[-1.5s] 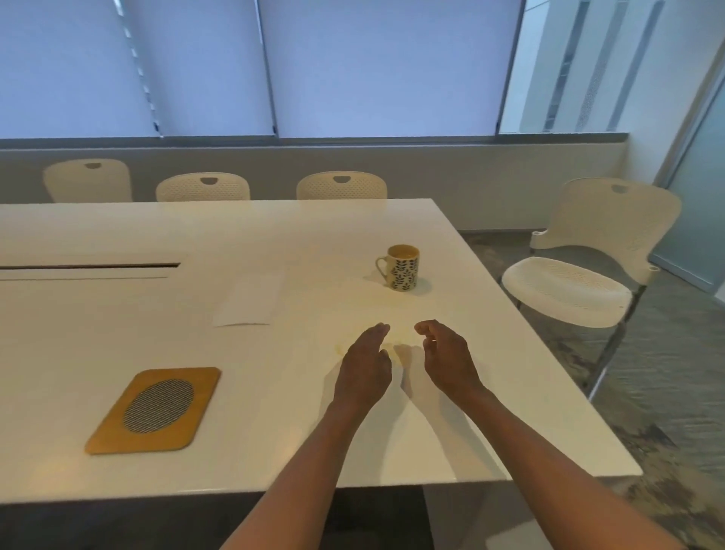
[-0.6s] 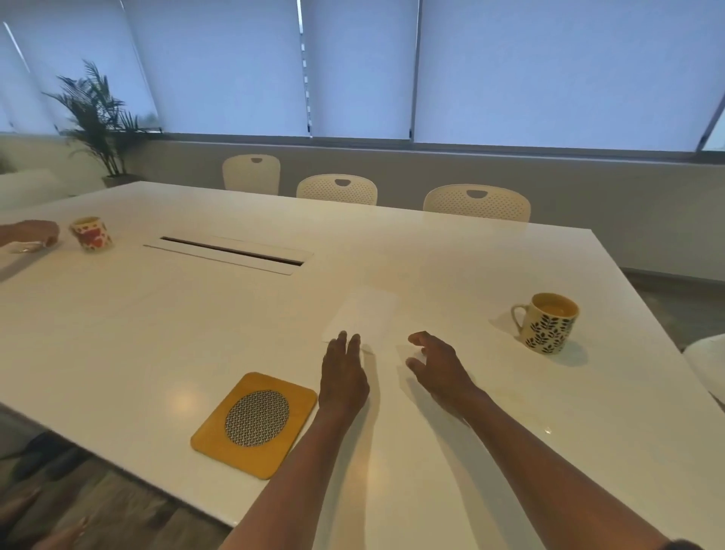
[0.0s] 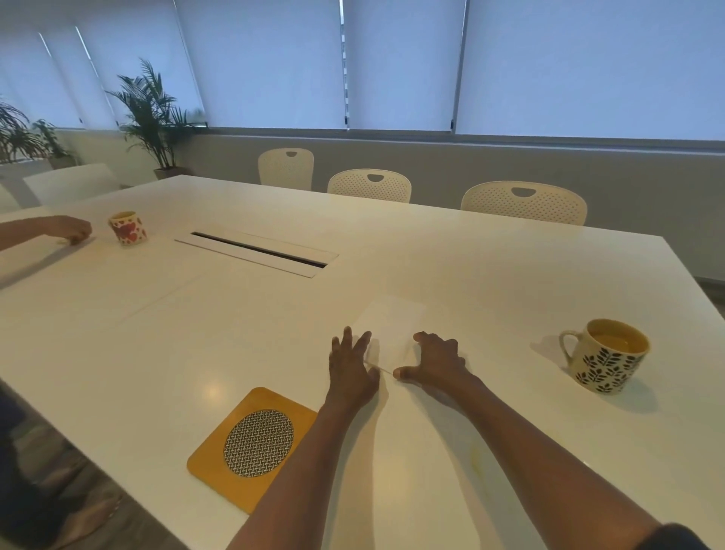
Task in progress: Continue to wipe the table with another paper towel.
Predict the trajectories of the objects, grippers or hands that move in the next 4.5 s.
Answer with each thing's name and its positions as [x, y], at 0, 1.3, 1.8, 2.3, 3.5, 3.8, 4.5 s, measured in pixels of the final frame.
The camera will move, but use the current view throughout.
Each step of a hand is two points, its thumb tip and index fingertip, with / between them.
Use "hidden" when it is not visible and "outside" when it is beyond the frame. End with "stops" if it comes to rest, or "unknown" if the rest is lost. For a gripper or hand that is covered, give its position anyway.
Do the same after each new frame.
white paper towel: [391, 332] [485, 400] [582, 511] [555, 486] [646, 487] [564, 455] [620, 453]
left hand: [374, 366]/[367, 330] [402, 405]/[411, 375] [414, 419]/[410, 386] stops
right hand: [394, 374]/[416, 338] [518, 392]/[530, 360] [616, 536]/[610, 491] [514, 490]/[558, 448] [616, 524]/[662, 512] [541, 495]/[579, 480] [593, 470]/[645, 466]

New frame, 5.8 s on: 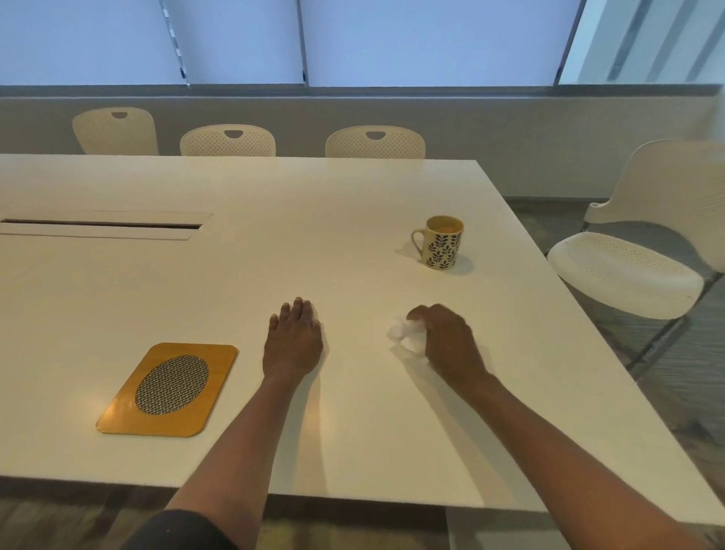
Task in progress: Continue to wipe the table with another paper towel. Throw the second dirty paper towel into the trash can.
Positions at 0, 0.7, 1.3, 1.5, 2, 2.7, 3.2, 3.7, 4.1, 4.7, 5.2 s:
white paper towel: [409, 335] [467, 318] [355, 329] [357, 329] [375, 350] [388, 326] [363, 331] [485, 362] [626, 397] outside outside
left hand: [311, 321]/[305, 302] [311, 320]/[305, 300] [311, 319]/[304, 299] [311, 319]/[304, 299] [311, 320]/[305, 301] [311, 321]/[303, 301] [327, 337]/[349, 321] [491, 381]/[483, 336] [630, 407]/[631, 383] outside outside
right hand: [427, 331]/[410, 325] [469, 317]/[489, 314] [349, 323]/[354, 304] [360, 325]/[362, 326] [397, 354]/[390, 359] [397, 339]/[394, 337] [377, 341]/[370, 335] [495, 375]/[485, 353] [648, 410]/[645, 384] outside outside

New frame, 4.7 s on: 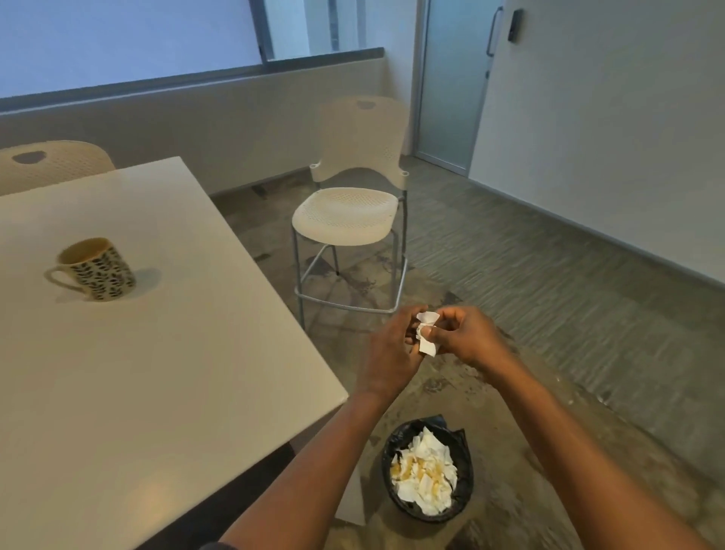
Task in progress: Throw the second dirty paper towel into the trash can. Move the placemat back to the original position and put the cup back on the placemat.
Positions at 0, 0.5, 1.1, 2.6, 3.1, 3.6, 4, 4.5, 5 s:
white paper towel: [427, 332] [475, 386] [450, 418] hidden hidden hidden hidden hidden hidden
left hand: [434, 343]/[429, 312] [446, 383]/[444, 352] [419, 407]/[412, 370] [375, 312]/[367, 280] [228, 319]/[209, 278] [12, 416]/outside outside outside outside
right hand: [426, 332]/[428, 329] [479, 389]/[472, 383] [458, 430]/[449, 421] [392, 287]/[394, 273] [251, 290]/[258, 268] [49, 367]/[62, 325] outside outside outside

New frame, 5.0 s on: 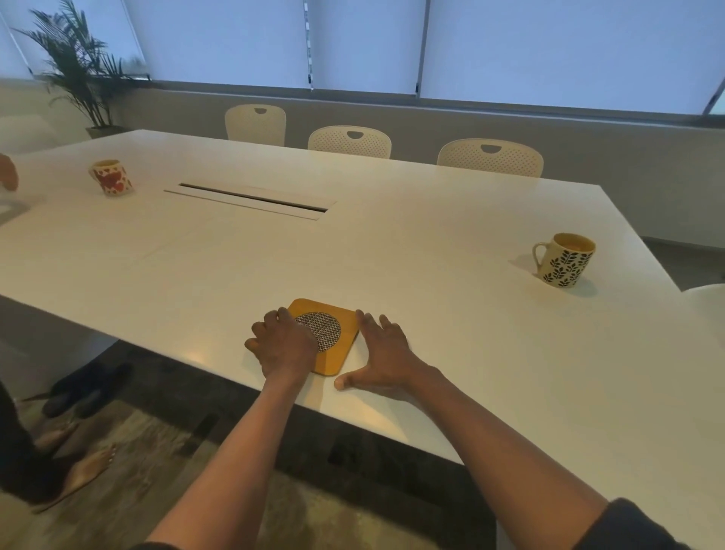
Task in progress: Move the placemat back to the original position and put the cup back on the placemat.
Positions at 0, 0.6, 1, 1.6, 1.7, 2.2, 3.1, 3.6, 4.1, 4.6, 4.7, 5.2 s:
square wooden placemat with mesh center: [317, 333] [328, 338] [392, 333] [485, 334] [494, 334] [499, 336] [494, 345] stops
left hand: [297, 328]/[283, 321] [299, 325]/[292, 327] [362, 315]/[362, 316] [455, 314]/[460, 315] [464, 313]/[468, 316] [470, 314]/[469, 317] [471, 350]/[464, 326] [464, 311]/[466, 301] [527, 259]/[521, 252] [536, 255]/[538, 253] [537, 257]/[540, 256] [530, 255]/[535, 260]
right hand: [334, 381]/[358, 310] [346, 381]/[367, 307] [422, 383]/[441, 307] [529, 375]/[542, 303] [540, 373]/[552, 301] [547, 375]/[556, 306] [553, 366]/[556, 332] [560, 341]/[575, 315] [562, 291]/[593, 275] [553, 277]/[574, 265] [553, 277]/[574, 266] [548, 276]/[568, 264]

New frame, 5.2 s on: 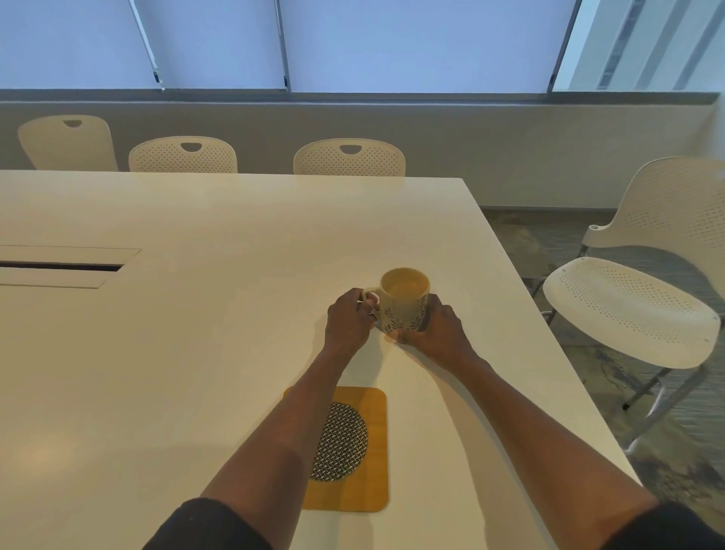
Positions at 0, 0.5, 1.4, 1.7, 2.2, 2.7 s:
leaf-patterned mug with yellow interior: [403, 302] [359, 321] [322, 400] [321, 418] [319, 425] [318, 429]
left hand: [366, 303]/[374, 307] [318, 324]/[328, 326] [272, 395]/[283, 401] [271, 412]/[284, 415] [270, 415]/[283, 418] [265, 419]/[275, 420]
right hand: [385, 333]/[413, 303] [347, 359]/[374, 315] [295, 457]/[342, 392] [298, 478]/[342, 412] [296, 491]/[338, 423] [293, 489]/[340, 410]

